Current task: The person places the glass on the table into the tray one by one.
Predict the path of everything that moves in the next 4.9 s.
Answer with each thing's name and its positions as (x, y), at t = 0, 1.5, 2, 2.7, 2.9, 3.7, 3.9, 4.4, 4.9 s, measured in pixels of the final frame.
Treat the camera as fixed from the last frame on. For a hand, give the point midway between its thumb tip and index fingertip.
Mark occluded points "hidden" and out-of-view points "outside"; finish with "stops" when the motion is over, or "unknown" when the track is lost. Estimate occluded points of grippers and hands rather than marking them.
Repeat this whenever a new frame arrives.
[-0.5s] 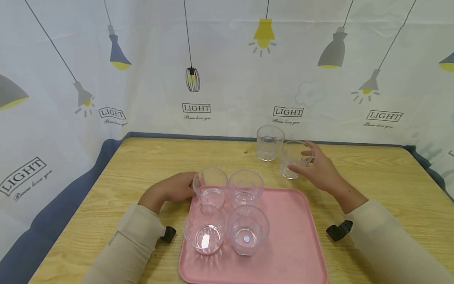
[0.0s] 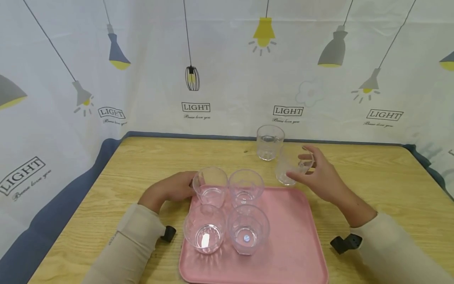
clear glass tumbler: (292, 166) (280, 190) stops
right hand: (292, 157) (279, 183) (278, 184) (285, 171) (290, 161) (288, 138) (284, 137) (277, 135) (272, 135)

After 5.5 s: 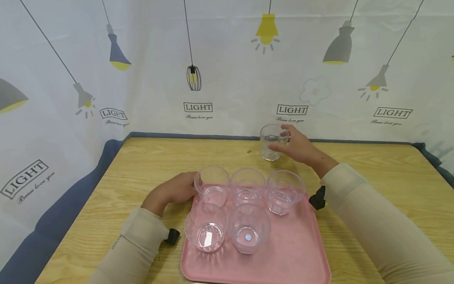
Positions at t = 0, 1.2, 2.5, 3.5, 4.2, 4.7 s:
clear glass tumbler: (273, 143) (280, 150) (315, 149) (305, 193) (304, 217) (300, 227)
right hand: (273, 135) (280, 143) (314, 140) (306, 182) (302, 208) (297, 219)

